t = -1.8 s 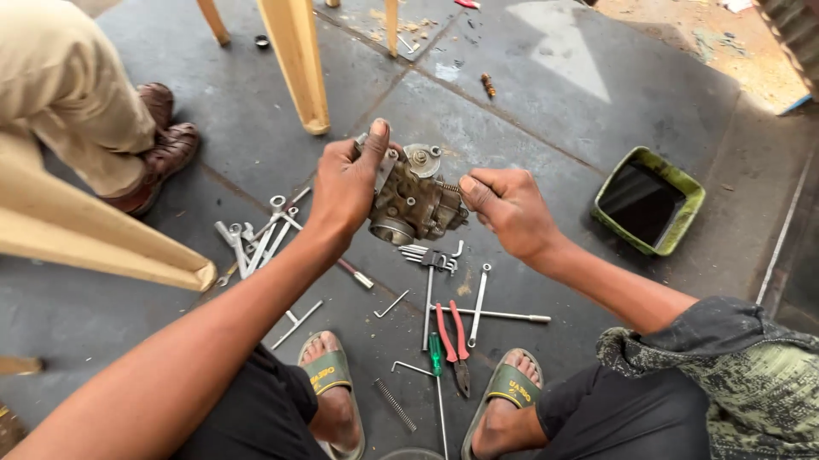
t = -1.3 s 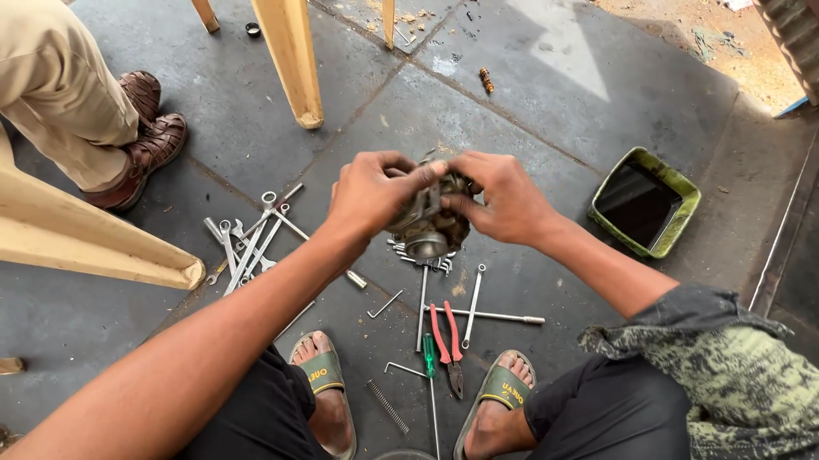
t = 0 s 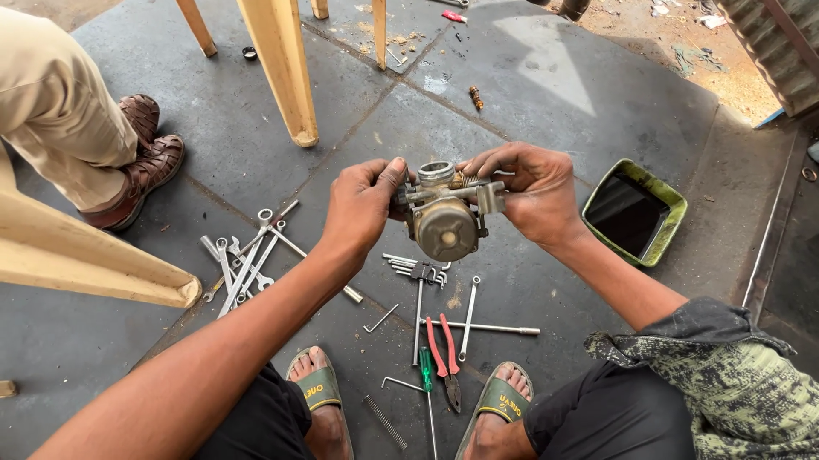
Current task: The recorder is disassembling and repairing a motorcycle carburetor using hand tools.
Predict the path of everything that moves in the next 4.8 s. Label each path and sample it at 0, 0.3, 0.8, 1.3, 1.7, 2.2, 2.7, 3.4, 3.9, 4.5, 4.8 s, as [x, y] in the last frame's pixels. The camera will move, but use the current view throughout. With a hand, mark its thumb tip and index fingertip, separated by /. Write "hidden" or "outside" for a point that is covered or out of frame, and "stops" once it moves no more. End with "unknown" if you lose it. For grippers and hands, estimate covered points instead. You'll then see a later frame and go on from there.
metal carburetor: [443, 212] [432, 205] [378, 239] [378, 267] [392, 264] [414, 263] [411, 258] [420, 266] [420, 263] [403, 255] [404, 254]
long green-handled screwdriver: [430, 406] [430, 406] [430, 406] [429, 392] [492, 254] [609, 196] [582, 189] [566, 172] [581, 171] [572, 173] [575, 192]
small metal cable bracket: [486, 198] [450, 227] [407, 263] [376, 287] [389, 289] [421, 289] [419, 284] [426, 288] [428, 283] [419, 279] [420, 278]
left hand: [402, 161]/[412, 183] [425, 160]/[409, 177] [357, 201]/[384, 203] [350, 256]/[381, 251] [365, 247]/[389, 245] [392, 245]/[399, 248] [390, 246]/[394, 246] [400, 247]/[406, 250] [403, 249]/[398, 253] [379, 253]/[378, 251] [378, 251]/[385, 248]
right hand: [472, 196]/[482, 175] [462, 180]/[460, 162] [380, 217]/[361, 210] [421, 350]/[435, 321] [511, 193]/[503, 220] [807, 77]/[755, 133] [732, 91]/[670, 145] [697, 95]/[611, 123] [698, 99]/[642, 126] [707, 69]/[663, 106] [701, 81]/[658, 108]

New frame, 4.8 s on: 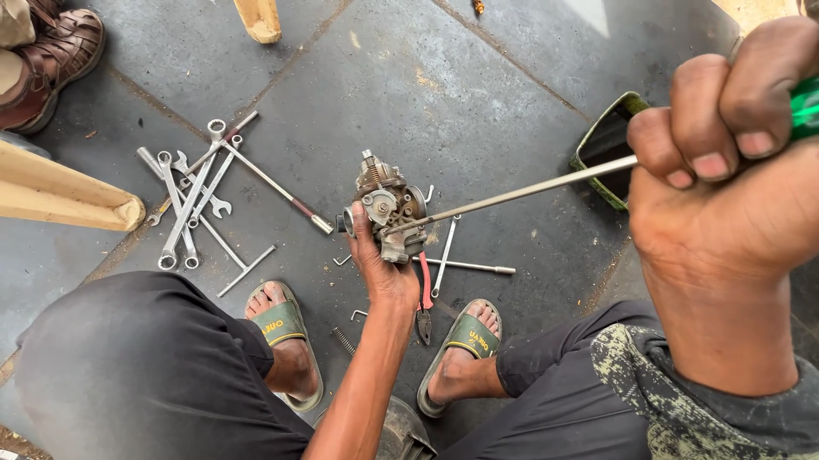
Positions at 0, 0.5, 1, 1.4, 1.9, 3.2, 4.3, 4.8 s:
metal carburetor: [386, 212] [382, 217] [418, 222] [403, 216] [401, 215] [390, 215] [392, 214] [398, 218]
long green-handled screwdriver: [608, 167] [609, 166] [555, 115] [576, 104] [552, 96] [581, 92] [637, 103] [651, 167]
small metal cable bracket: [403, 241] [407, 247] [429, 253] [415, 248] [412, 244] [399, 246] [401, 244] [409, 251]
left hand: [356, 211]/[364, 202] [368, 212]/[352, 211] [397, 214]/[393, 209] [376, 209]/[376, 206] [374, 206]/[377, 204] [358, 206]/[383, 196] [361, 206]/[372, 198] [372, 212]/[370, 205]
right hand: outside/[792, 78] outside/[769, 134] [703, 58]/[604, 73] [547, 115]/[560, 90] [504, 132]/[511, 102] [551, 99]/[542, 89] [718, 125]/[742, 8] outside

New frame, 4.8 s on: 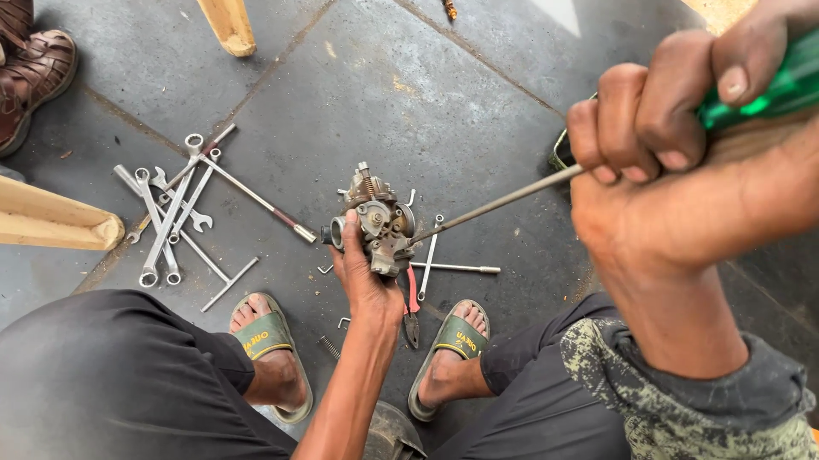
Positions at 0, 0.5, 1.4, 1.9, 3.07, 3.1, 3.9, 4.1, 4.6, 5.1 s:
long green-handled screwdriver: [608, 160] [537, 112] [497, 95] [499, 92] [497, 87] [497, 84] [502, 92] [497, 97] stops
left hand: [350, 218]/[350, 211] [348, 221]/[378, 216] [337, 215]/[372, 205] stops
right hand: outside/[754, 94] [566, 110]/[519, 84] [461, 134]/[467, 104] [465, 135]/[462, 104] [461, 138]/[462, 113] [464, 135]/[463, 109] [459, 142]/[464, 118] [454, 146]/[455, 123] [455, 143]/[458, 120] [440, 156]/[445, 130]

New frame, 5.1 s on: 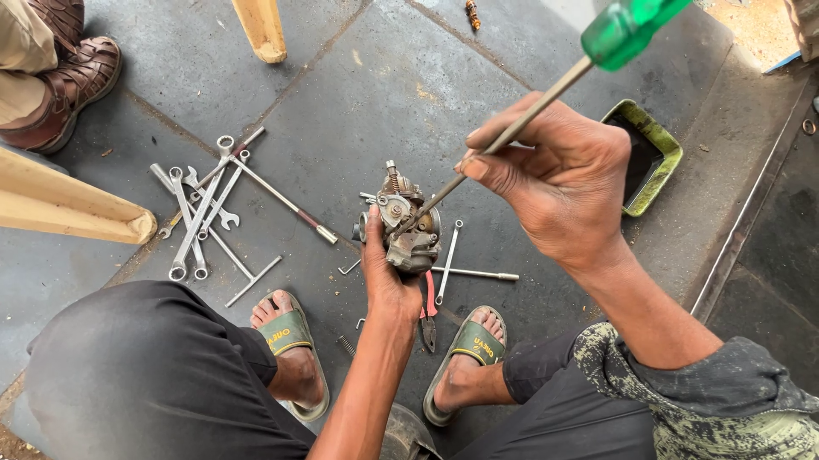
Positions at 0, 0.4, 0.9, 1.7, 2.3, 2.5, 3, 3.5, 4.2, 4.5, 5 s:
metal carburetor: [404, 222] [406, 219] [406, 222] [404, 221] [403, 222] [400, 222] [399, 223] [391, 216] [396, 218] [392, 219] [388, 215]
long green-handled screwdriver: [537, 107] [533, 98] [521, 99] [525, 98] [494, 76] [479, 78] [461, 75] [351, 93] [351, 80] [434, 75] [334, 110]
small metal cable bracket: [413, 250] [414, 248] [414, 251] [413, 251] [411, 249] [408, 246] [409, 247] [401, 247] [408, 244] [403, 245] [398, 241]
left hand: [371, 212]/[390, 206] [373, 210]/[390, 207] [374, 211]/[389, 208] [371, 212]/[385, 207] [371, 210]/[394, 207] [369, 209]/[391, 207] [371, 211]/[384, 209] [367, 210]/[375, 207] [372, 208]/[377, 206] [364, 208]/[374, 206] [355, 207]/[377, 203]
right hand: [473, 159]/[480, 134] [463, 162]/[469, 137] [456, 165]/[458, 135] [428, 188]/[431, 161] [415, 201]/[409, 170] [405, 203]/[403, 188] [404, 208]/[400, 196] [385, 239]/[412, 220] [400, 207]/[429, 201] [424, 209]/[444, 201] [412, 240]/[422, 224]

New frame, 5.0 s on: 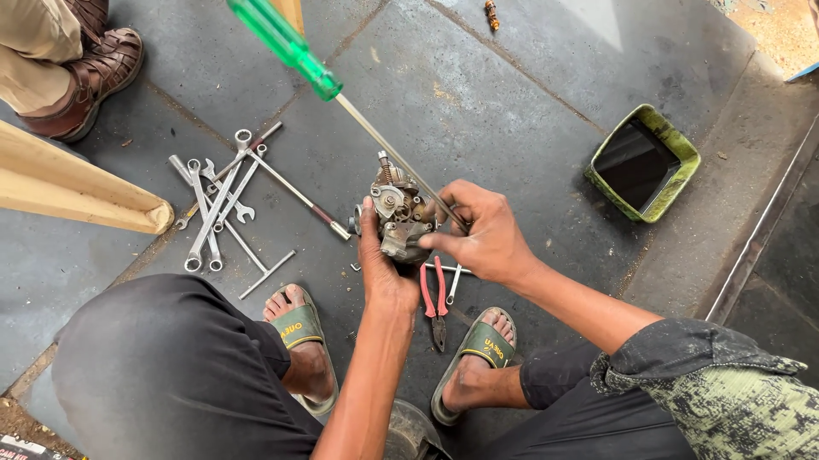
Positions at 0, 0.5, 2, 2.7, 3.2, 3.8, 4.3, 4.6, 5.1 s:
metal carburetor: [398, 212] [398, 213] [400, 211] [405, 212] [406, 213] [401, 216] [406, 221] [406, 236] [412, 226]
long green-handled screwdriver: [348, 106] [348, 104] [356, 102] [387, 92] [377, 105] [467, 83] [473, 163] [424, 251] [415, 272]
small metal cable bracket: [407, 239] [407, 242] [408, 241] [413, 246] [418, 242] [442, 216] [457, 245] [415, 301] [404, 300]
left hand: [365, 203]/[387, 200] [365, 206]/[392, 200] [365, 204]/[396, 197] [370, 207]/[400, 202] [370, 207]/[401, 201] [368, 205]/[395, 199] [370, 210]/[394, 207] [371, 218]/[399, 216] [398, 210]/[389, 203]
right hand: [422, 238]/[432, 223] [425, 237]/[434, 224] [427, 240]/[437, 219] [423, 238]/[443, 215] [421, 241]/[440, 214] [458, 206]/[481, 186] [446, 240]/[464, 235] [403, 294]/[414, 290] [456, 191]/[456, 179]

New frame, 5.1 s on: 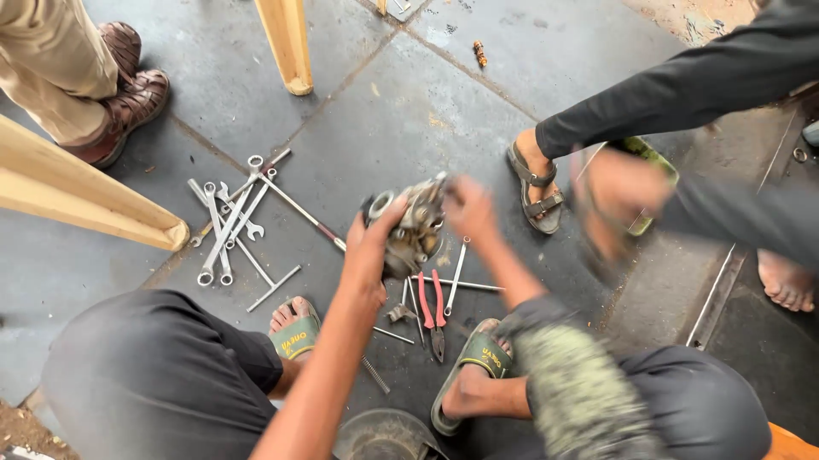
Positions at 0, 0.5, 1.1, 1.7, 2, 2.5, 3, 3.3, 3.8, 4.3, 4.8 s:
metal carburetor: [407, 227] [430, 163] [440, 122] [437, 127] [435, 125] [437, 129] [466, 122] [459, 121] [464, 125] [464, 110] [450, 70]
left hand: [393, 204]/[386, 203] [445, 128]/[427, 142] [446, 110]/[425, 101] [431, 92]/[420, 106] [426, 90]/[414, 108] [431, 75]/[452, 122] [435, 77]/[452, 110] [465, 70]/[454, 77] [486, 74]/[451, 87] [486, 77]/[452, 87] [483, 78]/[431, 51]
right hand: [447, 199]/[447, 189] [460, 173]/[447, 132] [467, 139]/[494, 92] [473, 143]/[496, 96] [468, 140]/[488, 85] [466, 154]/[488, 109] [510, 119]/[518, 96] [498, 129]/[505, 94] [501, 126]/[492, 106] [535, 76]/[546, 64] [508, 116]/[473, 111]

